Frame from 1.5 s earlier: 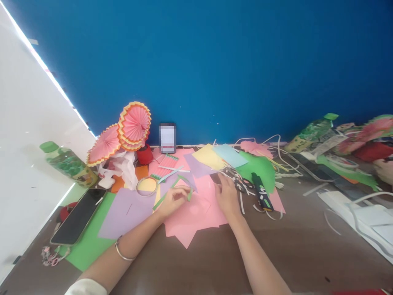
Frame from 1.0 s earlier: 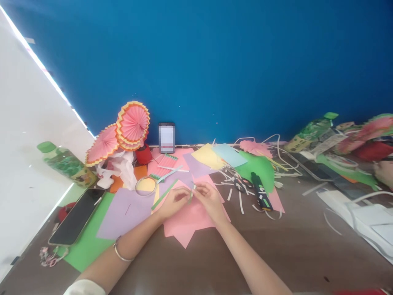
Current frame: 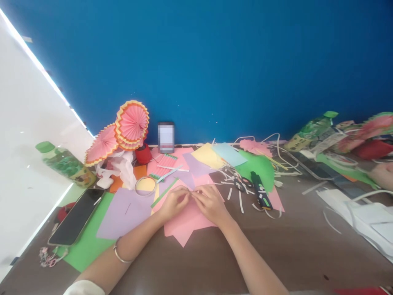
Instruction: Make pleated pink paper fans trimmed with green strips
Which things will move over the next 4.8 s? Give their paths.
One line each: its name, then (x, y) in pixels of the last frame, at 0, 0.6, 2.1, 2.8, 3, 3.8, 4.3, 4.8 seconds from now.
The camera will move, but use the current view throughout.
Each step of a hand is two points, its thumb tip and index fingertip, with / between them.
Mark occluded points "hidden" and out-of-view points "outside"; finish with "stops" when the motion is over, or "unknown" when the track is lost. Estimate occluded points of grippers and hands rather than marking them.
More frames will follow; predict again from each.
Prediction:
left hand: (188, 195)/(192, 200) (189, 195)/(191, 201) (189, 199)/(191, 207) (191, 196)/(188, 206) (189, 198)/(188, 207) stops
right hand: (196, 194)/(191, 196) (197, 195)/(192, 197) (201, 186)/(202, 178) (195, 196)/(191, 198) (196, 197)/(192, 200) (196, 197)/(193, 201) (196, 195)/(192, 198) (217, 179)/(214, 180)

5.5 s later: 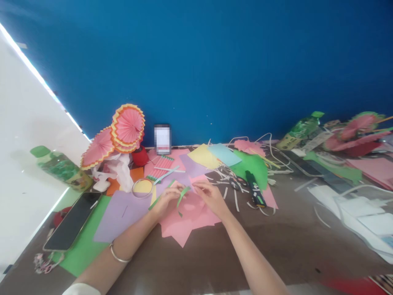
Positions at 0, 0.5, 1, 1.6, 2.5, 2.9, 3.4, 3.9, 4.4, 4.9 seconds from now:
green paper strip: (182, 196) (184, 201) (211, 209) (235, 212) (218, 195) (201, 189) (193, 187) (192, 190) (193, 190) (188, 188)
pink sheet with green trim: (184, 209) (184, 209) (184, 209) (190, 208) (197, 203) (195, 204) (191, 201) stops
left hand: (181, 195)/(184, 199) (184, 198)/(187, 204) (188, 194)/(193, 195) (190, 201)/(188, 188) (181, 217)/(181, 205) (192, 228)/(190, 203) (191, 226)/(189, 202) (191, 226)/(189, 202) stops
right hand: (196, 188)/(192, 186) (196, 191)/(197, 190) (223, 180)/(216, 179) (230, 178)/(231, 178) (198, 183)/(200, 184) (179, 190)/(180, 191) (175, 192)/(176, 195) (175, 192)/(176, 195) (175, 192)/(176, 196) (178, 189)/(180, 190)

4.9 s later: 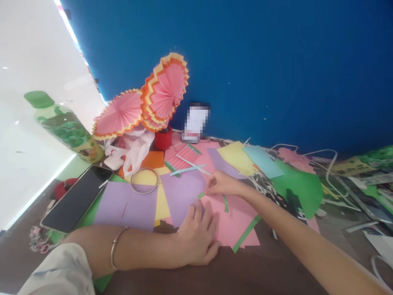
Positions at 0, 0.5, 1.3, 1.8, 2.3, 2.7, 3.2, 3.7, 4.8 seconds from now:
green paper strip: (221, 196) (222, 195) (212, 189) (207, 189) (208, 190) (208, 189) (208, 191) (208, 191) (213, 188)
right hand: (207, 193)/(208, 194) (209, 192)/(207, 195) (208, 191)/(209, 193) (210, 188)/(212, 192) (211, 188)/(212, 192) (211, 187)/(212, 189) (213, 186)/(213, 187) (213, 186)/(213, 188) (232, 170)/(233, 171)

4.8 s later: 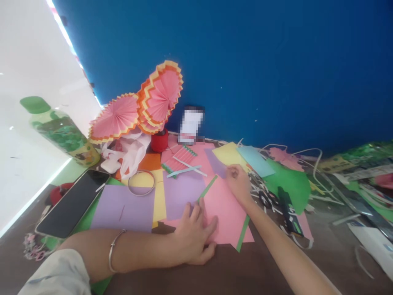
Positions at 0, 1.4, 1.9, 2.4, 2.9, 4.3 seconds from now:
light blue paper strip: (190, 166) (223, 173) (209, 178) (204, 178) (204, 179) (221, 196)
left hand: (216, 244)/(218, 216) (226, 195)/(225, 200) (219, 194)/(220, 196) (216, 195)/(218, 197) (218, 196)/(219, 198) (222, 202)/(217, 204)
right hand: (226, 170)/(227, 171) (226, 191)/(222, 191) (228, 197)/(221, 195) (227, 199)/(218, 195) (225, 200)/(216, 195) (286, 172)/(292, 158)

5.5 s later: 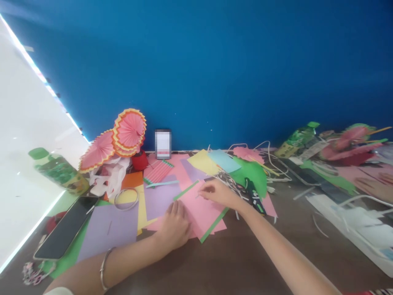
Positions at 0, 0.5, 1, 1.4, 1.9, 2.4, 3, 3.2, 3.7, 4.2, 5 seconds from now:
pink sheet with green trim: (201, 209) (196, 210) (191, 207) (191, 207) (191, 207) (191, 207) (191, 207) (191, 207) (191, 207) (191, 207) (188, 202)
light blue paper strip: (203, 188) (169, 194) (160, 193) (161, 192) (162, 191) (165, 192) (168, 190) (174, 190) (178, 190) (171, 183) (171, 183)
light blue paper strip: (162, 184) (162, 184) (162, 184) (162, 184) (162, 184) (162, 184) (162, 184) (162, 184) (162, 184) (162, 184) (168, 172)
plain pink paper sheet: (157, 225) (157, 225) (157, 225) (157, 225) (157, 225) (157, 225) (157, 225) (157, 225) (157, 225) (157, 225) (190, 228)
left hand: (187, 222)/(185, 213) (191, 230)/(184, 209) (191, 229)/(187, 212) (190, 230)/(185, 212) (190, 229)/(184, 211) (190, 228)/(184, 207) (190, 227)/(182, 205) (190, 227)/(183, 206) (191, 228)/(183, 206) (190, 227)/(183, 206) (184, 213)/(181, 200)
right hand: (200, 193)/(198, 196) (176, 197)/(183, 202) (174, 198)/(183, 201) (175, 198)/(178, 203) (181, 194)/(185, 196) (184, 194)/(186, 193) (188, 190)/(190, 190) (194, 188)/(195, 186) (202, 181)/(202, 181) (202, 192)/(196, 182) (175, 178)/(172, 180)

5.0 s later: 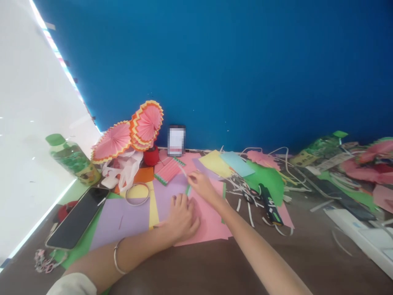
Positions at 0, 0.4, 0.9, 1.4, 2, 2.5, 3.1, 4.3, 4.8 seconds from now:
pink sheet with green trim: (205, 205) (208, 195) (208, 195) (208, 195) (208, 195) (208, 195) (209, 197) (210, 205) (210, 203)
light blue paper strip: (183, 170) (203, 185) (194, 186) (186, 187) (188, 193) (202, 200) (234, 214) (218, 198) (198, 188)
plain pink paper sheet: (206, 232) (200, 232) (200, 232) (200, 232) (200, 232) (200, 232) (200, 232) (175, 197) (172, 197)
left hand: (199, 215)/(194, 201) (193, 200)/(195, 202) (195, 198)/(197, 204) (194, 200)/(197, 207) (194, 203)/(196, 209) (198, 209)/(198, 215) (198, 212)/(202, 201) (197, 217)/(198, 206) (196, 216)/(197, 201)
right hand: (189, 177)/(186, 180) (203, 189)/(199, 190) (201, 200)/(197, 198) (200, 202)/(196, 202) (206, 194)/(203, 195) (253, 163)/(259, 150) (240, 198)/(241, 196) (194, 189)/(197, 191) (189, 188)/(197, 188)

